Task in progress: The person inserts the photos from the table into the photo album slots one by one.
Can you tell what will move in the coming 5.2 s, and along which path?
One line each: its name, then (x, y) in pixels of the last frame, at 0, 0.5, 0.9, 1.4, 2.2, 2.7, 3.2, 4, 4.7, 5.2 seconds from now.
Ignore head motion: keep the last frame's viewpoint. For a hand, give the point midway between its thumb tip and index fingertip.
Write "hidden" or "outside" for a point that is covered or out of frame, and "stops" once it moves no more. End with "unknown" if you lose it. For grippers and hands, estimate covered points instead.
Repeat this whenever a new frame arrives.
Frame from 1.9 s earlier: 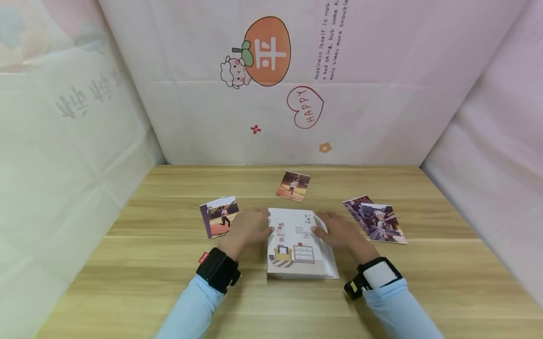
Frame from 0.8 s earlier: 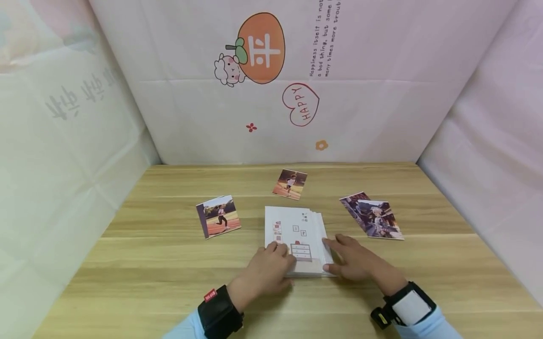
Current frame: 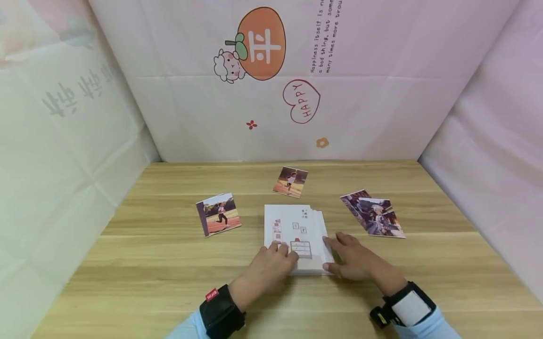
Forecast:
white photo album: (295, 240) (295, 239) (296, 237) (296, 237) (295, 237) (295, 238) (294, 239) (286, 238) (279, 238) (276, 238)
left hand: (295, 265) (301, 260) (323, 256) (326, 260) (312, 248) (299, 241) (277, 226) (247, 223) (231, 226) (224, 230)

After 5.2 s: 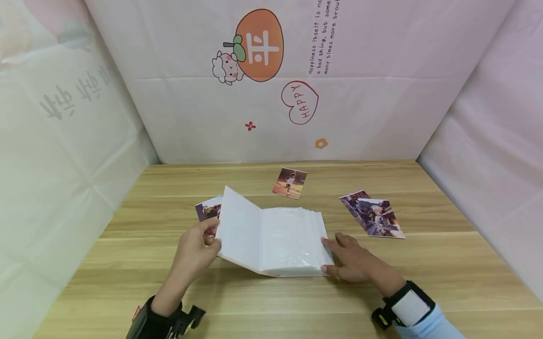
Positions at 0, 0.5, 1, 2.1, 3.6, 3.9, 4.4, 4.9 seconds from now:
left hand: (223, 231) (217, 238) (214, 252) (222, 267) (216, 238) (216, 231) (215, 226) (214, 226)

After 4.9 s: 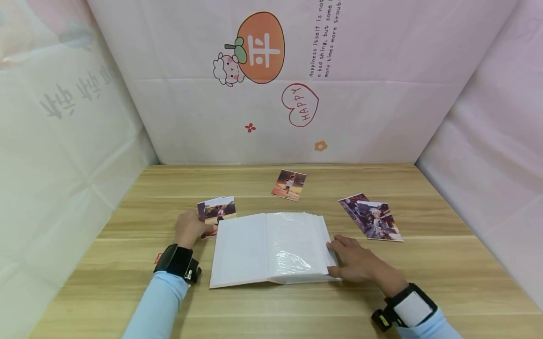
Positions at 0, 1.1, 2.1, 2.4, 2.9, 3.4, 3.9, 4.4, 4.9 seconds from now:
photo of a runner on a red track: (220, 215) (216, 217) (213, 218) (212, 217) (208, 213) (204, 205) (213, 201) (228, 196) (246, 192)
left hand: (213, 227) (202, 223) (202, 228) (201, 227) (197, 217) (192, 210) (202, 207) (219, 202) (237, 198)
right hand: (332, 257) (333, 258) (333, 258) (332, 258) (333, 258) (333, 256) (331, 248) (325, 248) (324, 252)

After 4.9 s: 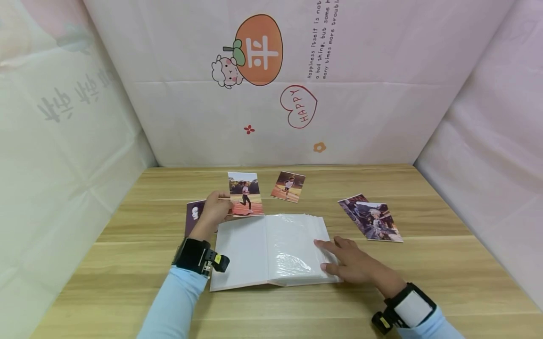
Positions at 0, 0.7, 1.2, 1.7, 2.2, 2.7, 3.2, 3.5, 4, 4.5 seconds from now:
photo of a runner on a red track: (245, 194) (263, 192) (270, 188) (279, 188) (285, 191) (286, 191) (287, 192) (287, 193) (287, 194) (294, 195)
left hand: (236, 200) (254, 199) (261, 196) (269, 198) (274, 199) (275, 198) (276, 199) (276, 200) (279, 198) (284, 199)
right hand: (324, 253) (322, 253) (319, 263) stops

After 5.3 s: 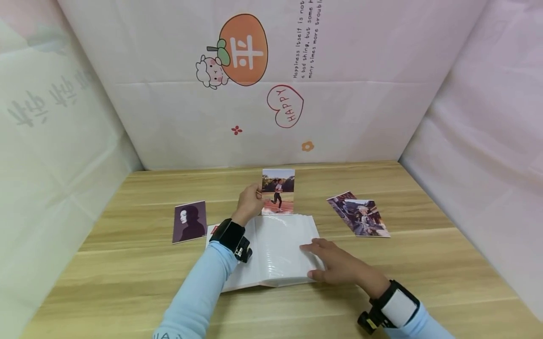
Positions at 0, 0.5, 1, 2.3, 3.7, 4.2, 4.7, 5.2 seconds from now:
photo of a runner on a red track: (278, 191) (275, 193) (273, 197) (277, 199) (278, 197) (277, 197) (277, 208) (277, 216)
left hand: (269, 197) (267, 199) (266, 204) (267, 202) (271, 196) (267, 183) (265, 194) (267, 201)

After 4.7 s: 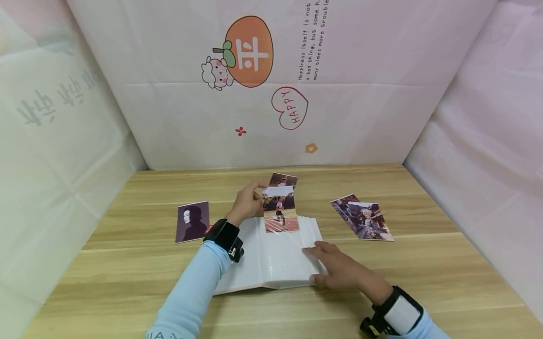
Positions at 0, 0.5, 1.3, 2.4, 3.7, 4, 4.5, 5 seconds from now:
photo of a runner on a red track: (280, 209) (281, 217) (280, 225) (286, 241) stops
left hand: (269, 195) (270, 202) (270, 209) (275, 222) (288, 250) (291, 274) stops

